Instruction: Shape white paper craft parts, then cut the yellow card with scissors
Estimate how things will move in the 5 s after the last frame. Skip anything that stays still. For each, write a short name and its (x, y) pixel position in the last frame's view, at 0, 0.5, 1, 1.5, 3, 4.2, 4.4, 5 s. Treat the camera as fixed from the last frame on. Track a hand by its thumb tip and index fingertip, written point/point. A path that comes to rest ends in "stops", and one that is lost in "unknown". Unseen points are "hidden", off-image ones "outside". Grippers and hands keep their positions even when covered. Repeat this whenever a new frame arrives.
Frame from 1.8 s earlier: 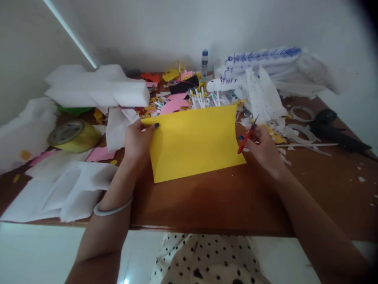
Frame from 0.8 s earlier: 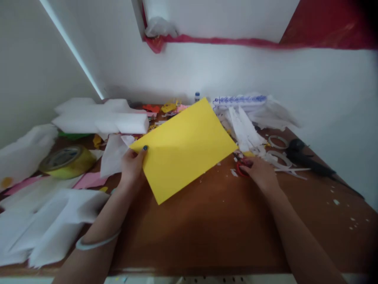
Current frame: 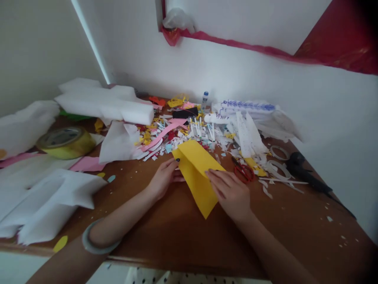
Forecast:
yellow card sheet: (199, 174) (197, 166) (185, 152) (214, 177) (208, 200) (210, 195) stops
left hand: (182, 160)/(185, 161) (184, 163)/(183, 160) (165, 154)/(163, 150) (190, 179)/(190, 175) (197, 177)/(194, 185) (196, 177)/(193, 186) stops
right hand: (217, 182)/(205, 174) (199, 194)/(196, 175) (213, 180)/(226, 153) (220, 185)/(221, 172) (218, 172)/(218, 170) (220, 177)/(221, 166) stops

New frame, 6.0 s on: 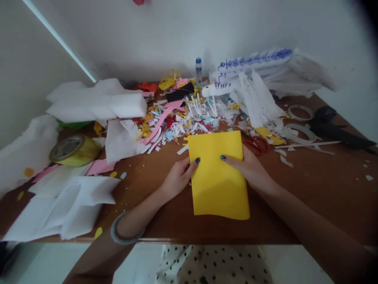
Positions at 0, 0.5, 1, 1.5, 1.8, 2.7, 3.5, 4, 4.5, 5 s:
yellow card sheet: (219, 174) (215, 176) (215, 179) (214, 184) (210, 175) (206, 152) (202, 143) (198, 142) (190, 132) (190, 131)
left hand: (200, 162)/(199, 170) (196, 160)/(197, 162) (197, 163)/(198, 163) (199, 165)/(199, 166) (198, 155)/(198, 160) (193, 137)/(192, 143) (189, 134)/(189, 136) (184, 132)/(185, 136) (174, 129)/(175, 136) (174, 128)/(174, 135)
right hand: (224, 156)/(225, 145) (231, 148)/(232, 149) (234, 144)/(230, 144) (238, 141)/(234, 145) (236, 132)/(230, 134) (220, 130)/(226, 123) (217, 133)/(218, 135) (220, 131)/(219, 139) (212, 136)/(213, 138) (221, 133)/(221, 143)

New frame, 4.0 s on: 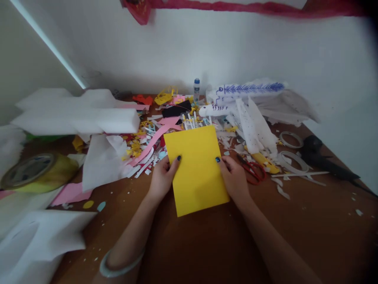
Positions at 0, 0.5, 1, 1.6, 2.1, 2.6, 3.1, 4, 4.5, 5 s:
yellow card sheet: (196, 170) (187, 158) (187, 157) (196, 165) (194, 164) (203, 173) (203, 168) (177, 165) (189, 166) (195, 166)
left hand: (181, 159)/(182, 160) (170, 155)/(170, 160) (170, 153)/(170, 159) (180, 158)/(180, 164) (178, 157)/(179, 160) (184, 161)/(184, 168) (182, 161)/(179, 168) (174, 158)/(176, 160) unknown
right hand: (219, 159)/(218, 166) (211, 165)/(211, 165) (220, 161)/(220, 171) (222, 159)/(223, 170) (221, 161)/(221, 170) (224, 159)/(222, 167) (229, 156)/(229, 152) (201, 178)/(195, 162) (221, 162)/(223, 154) (253, 155)/(251, 147)

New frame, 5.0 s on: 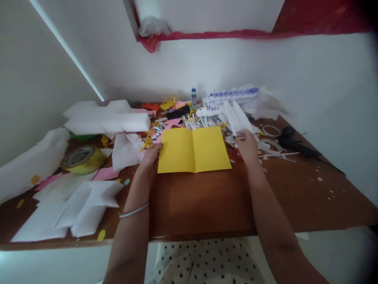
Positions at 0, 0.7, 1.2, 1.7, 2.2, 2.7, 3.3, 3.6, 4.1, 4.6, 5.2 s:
yellow card sheet: (194, 150) (193, 150) (193, 148) (189, 143) (184, 138) (187, 140) (185, 138) (186, 139) (187, 137) (186, 139) (187, 140)
red-handled scissors: (239, 153) (235, 151) (238, 142) (214, 168) (209, 174) (211, 169) stops
left hand: (167, 144)/(166, 146) (167, 152)/(163, 152) (166, 151)/(163, 152) unknown
right hand: (237, 139)/(236, 135) (240, 156)/(241, 154) (236, 150)/(237, 146) (211, 169)/(207, 172) (207, 168)/(201, 180) (212, 162)/(202, 175) (210, 164)/(201, 178) stops

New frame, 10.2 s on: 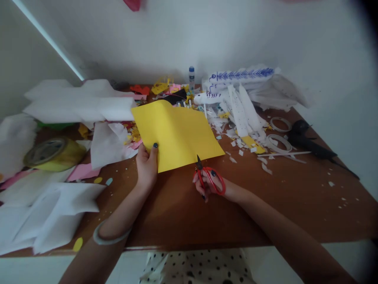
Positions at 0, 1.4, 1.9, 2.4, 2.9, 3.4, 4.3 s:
yellow card sheet: (178, 136) (181, 137) (189, 143) (188, 143) (184, 146) (184, 139) hidden
red-handled scissors: (208, 177) (207, 176) (204, 178) (200, 185) (203, 184) (202, 187) (203, 183)
left hand: (157, 145)/(155, 140) (156, 144)/(151, 140) (198, 185)/(191, 196) (182, 152)/(186, 168) (185, 159)/(185, 173) (185, 163)/(187, 163) unknown
right hand: (206, 173)/(195, 182) (205, 171)/(199, 181) (200, 172)/(198, 183) (193, 179)/(194, 189) (199, 175)/(193, 191) (197, 178)/(193, 192) (197, 173)/(193, 189)

